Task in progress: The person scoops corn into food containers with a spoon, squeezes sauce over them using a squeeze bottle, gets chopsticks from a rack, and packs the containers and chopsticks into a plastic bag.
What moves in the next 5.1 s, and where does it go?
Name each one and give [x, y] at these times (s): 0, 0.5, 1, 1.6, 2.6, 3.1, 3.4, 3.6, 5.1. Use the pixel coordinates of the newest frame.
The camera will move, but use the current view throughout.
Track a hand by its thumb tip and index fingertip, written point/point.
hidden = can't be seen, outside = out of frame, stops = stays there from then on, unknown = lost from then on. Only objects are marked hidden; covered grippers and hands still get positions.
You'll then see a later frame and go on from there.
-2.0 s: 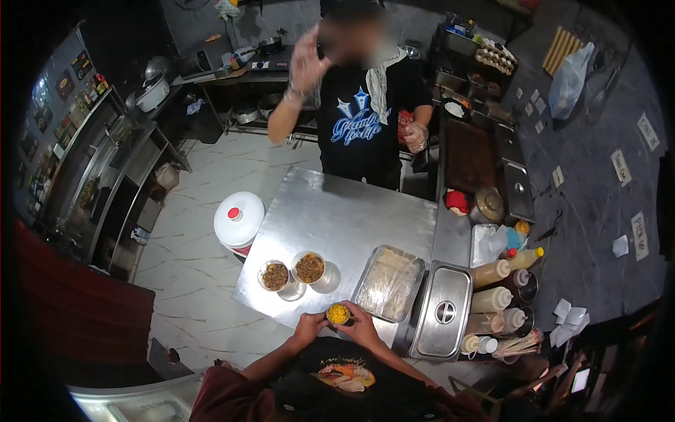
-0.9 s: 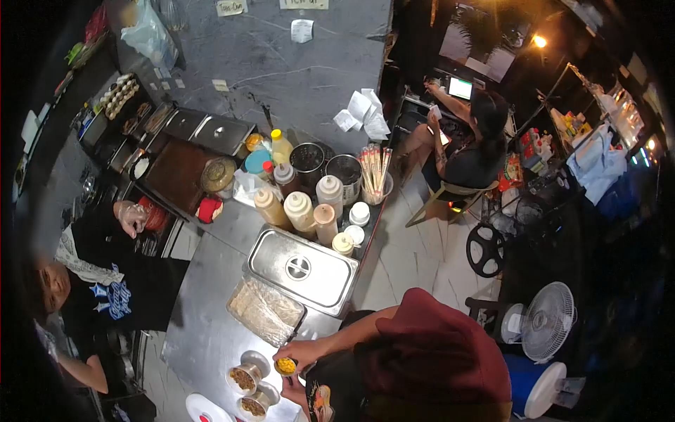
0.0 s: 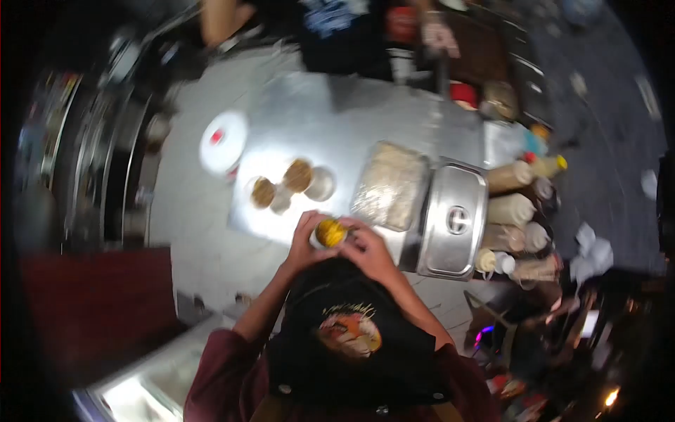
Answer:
open can of corn: [329, 233] [267, 218] [227, 188] [240, 171] [223, 177] [221, 180] [225, 175] [227, 169] [237, 167]
metal spoon: [348, 230] [278, 211] [225, 186] [243, 172] [229, 178] [230, 177] [235, 173] [239, 168] [252, 166]
left hand: [335, 249]/[326, 217] [275, 232]/[258, 204] [239, 196]/[218, 173] [254, 178]/[231, 154] [236, 182]/[215, 164] [230, 184]/[214, 167] [241, 180]/[225, 162] [242, 176]/[224, 154] [249, 176]/[234, 154]
right hand: [341, 247]/[340, 229] [281, 208]/[278, 213] [225, 184]/[225, 186] [252, 168]/[245, 169] [235, 175]/[231, 176] [239, 171]/[238, 173] [243, 168]/[240, 169] [243, 163]/[241, 165] [260, 166]/[260, 164]

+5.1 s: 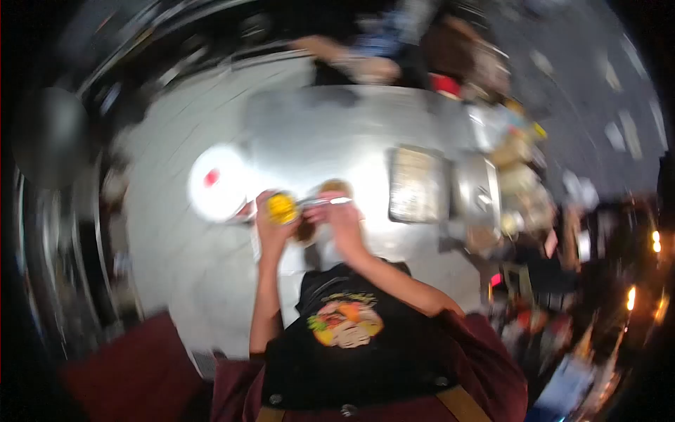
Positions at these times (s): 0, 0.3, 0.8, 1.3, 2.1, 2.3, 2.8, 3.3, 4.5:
open can of corn: [281, 208] [275, 216] [255, 227] [245, 245] [249, 248] [251, 250] [255, 248] [261, 240] [273, 224]
metal spoon: [312, 203] [304, 208] [298, 212] [311, 220] [314, 215] [317, 212] [314, 228] [319, 225] [299, 212]
left hand: [297, 214]/[272, 194] [294, 220]/[264, 203] [278, 229]/[247, 216] [263, 245]/[234, 235] [267, 247]/[238, 239] [268, 248]/[239, 240] [271, 249]/[243, 237] [274, 243]/[250, 226] [288, 227]/[264, 210]
right hand: [326, 200]/[320, 198] [322, 199]/[312, 199] [323, 201]/[314, 202] [326, 211]/[321, 212] [329, 206]/[324, 206] [332, 206]/[327, 206] [328, 229]/[318, 226] [336, 227]/[329, 225] [313, 204]/[306, 206]

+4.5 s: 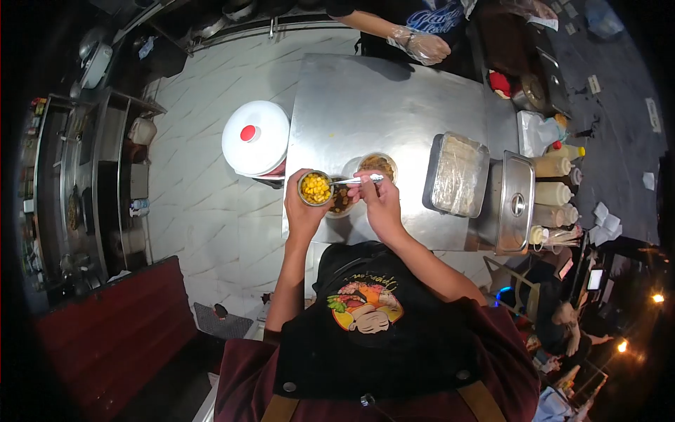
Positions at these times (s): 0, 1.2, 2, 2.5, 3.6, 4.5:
open can of corn: [315, 189] [297, 182] [288, 201] [291, 199] [329, 188] [306, 186]
metal spoon: [347, 181] [407, 175] [406, 173] [402, 172] [348, 187] [404, 173]
left hand: [330, 195]/[309, 173] [318, 187]/[293, 169] [308, 205]/[282, 189] [312, 203]/[288, 187] [341, 196]/[324, 171] [325, 192]/[300, 173]
right hand: [364, 176]/[355, 176] [429, 175]/[421, 173] [423, 174]/[417, 172] [419, 177]/[412, 173] [359, 186]/[355, 181] [429, 171]/[419, 169]

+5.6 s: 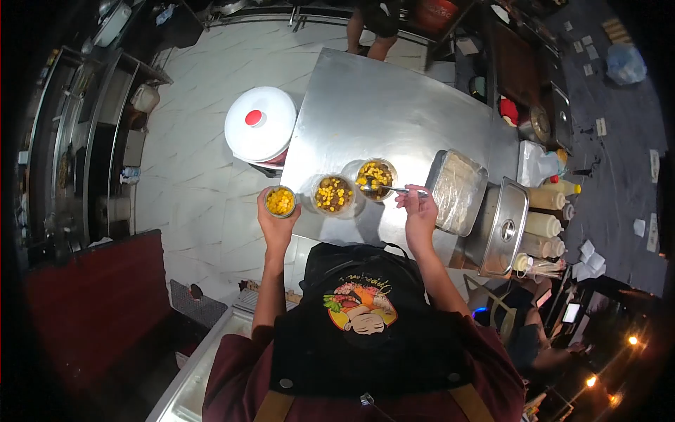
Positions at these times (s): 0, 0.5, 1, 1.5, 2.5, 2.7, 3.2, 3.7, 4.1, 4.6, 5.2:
open can of corn: [280, 202] [280, 210] [294, 204] [302, 202] [286, 206] [286, 205] [338, 221] [415, 217] [497, 149] [514, 159] [514, 161]
metal spoon: [390, 189] [353, 200] [334, 206] [328, 195] [354, 201] [353, 207] [364, 236] [449, 230] [505, 234] hidden hidden
left hand: [299, 207]/[272, 189] [298, 214]/[273, 198] [306, 210]/[288, 187] [314, 207]/[295, 185] [303, 210]/[279, 192] [303, 211]/[279, 192] [349, 234]/[338, 202] [422, 234]/[425, 203] [503, 170]/[504, 145] [513, 176]/[519, 156] [465, 215]/[472, 196]
right hand: [411, 190]/[406, 187] [366, 206]/[360, 202] [348, 214]/[343, 207] [343, 189]/[336, 189] [363, 205]/[359, 197] [360, 211]/[355, 203] [384, 253]/[382, 243] [453, 240]/[458, 226] [502, 240]/[508, 229] [531, 276]/[536, 271] [546, 273]/[554, 268]

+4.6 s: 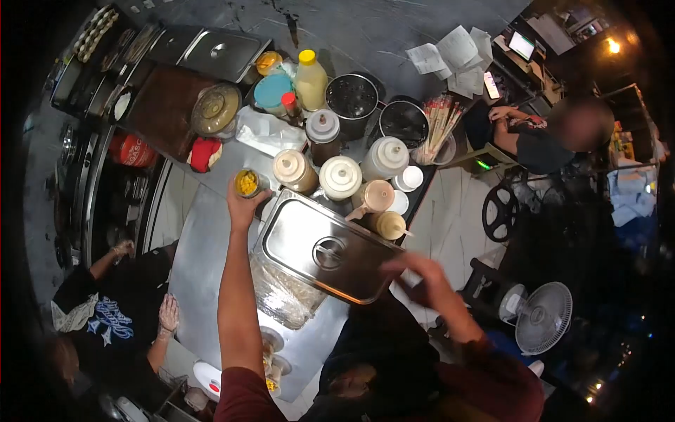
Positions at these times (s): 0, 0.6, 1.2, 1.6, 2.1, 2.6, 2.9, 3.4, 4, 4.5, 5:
large squeeze bottle of white sauce: [340, 178] [340, 178] [340, 178] [339, 179] [337, 177] [345, 169] [276, 256] [237, 366] outside outside [234, 419]
left hand: [268, 193]/[246, 173] [282, 334]/[262, 325] [300, 339]/[283, 328] [310, 341]/[293, 330] [309, 339]/[290, 328] [312, 308]/[282, 293] [382, 337]/[269, 304] outside/[286, 413] outside outside outside
right hand: [393, 279]/[388, 270] [424, 195]/[422, 176] [409, 167]/[397, 142] [349, 203]/[335, 159] [349, 205]/[324, 165] [360, 246]/[353, 127] unknown

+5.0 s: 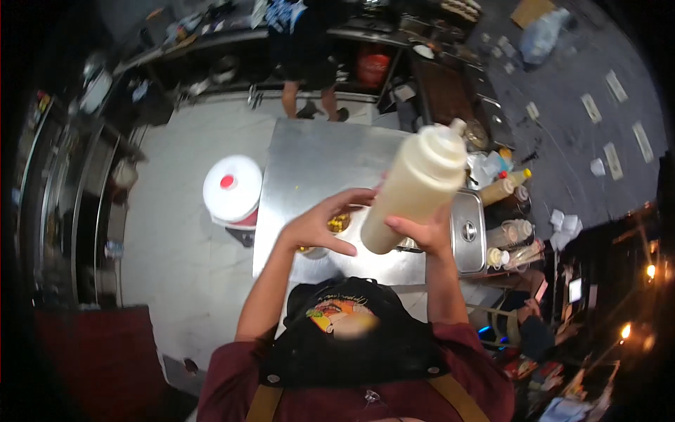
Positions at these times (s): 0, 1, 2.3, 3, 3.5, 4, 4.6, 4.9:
large squeeze bottle of white sauce: [415, 188] [318, 231] [320, 224] [314, 233] [306, 234] [334, 240] [351, 222] [351, 207]
left hand: [356, 255]/[374, 195] [278, 365]/[281, 367] [265, 341]/[269, 344] [273, 348]/[276, 349] [267, 346]/[271, 348] [256, 311]/[260, 311] [264, 328]/[268, 330] [267, 321]/[270, 322]
right hand: [385, 225]/[398, 171] [340, 247]/[316, 211] [344, 234]/[315, 207] [338, 241]/[310, 218] [330, 243]/[302, 218] [347, 260]/[332, 221] [368, 236]/[349, 209] [368, 224]/[350, 196]

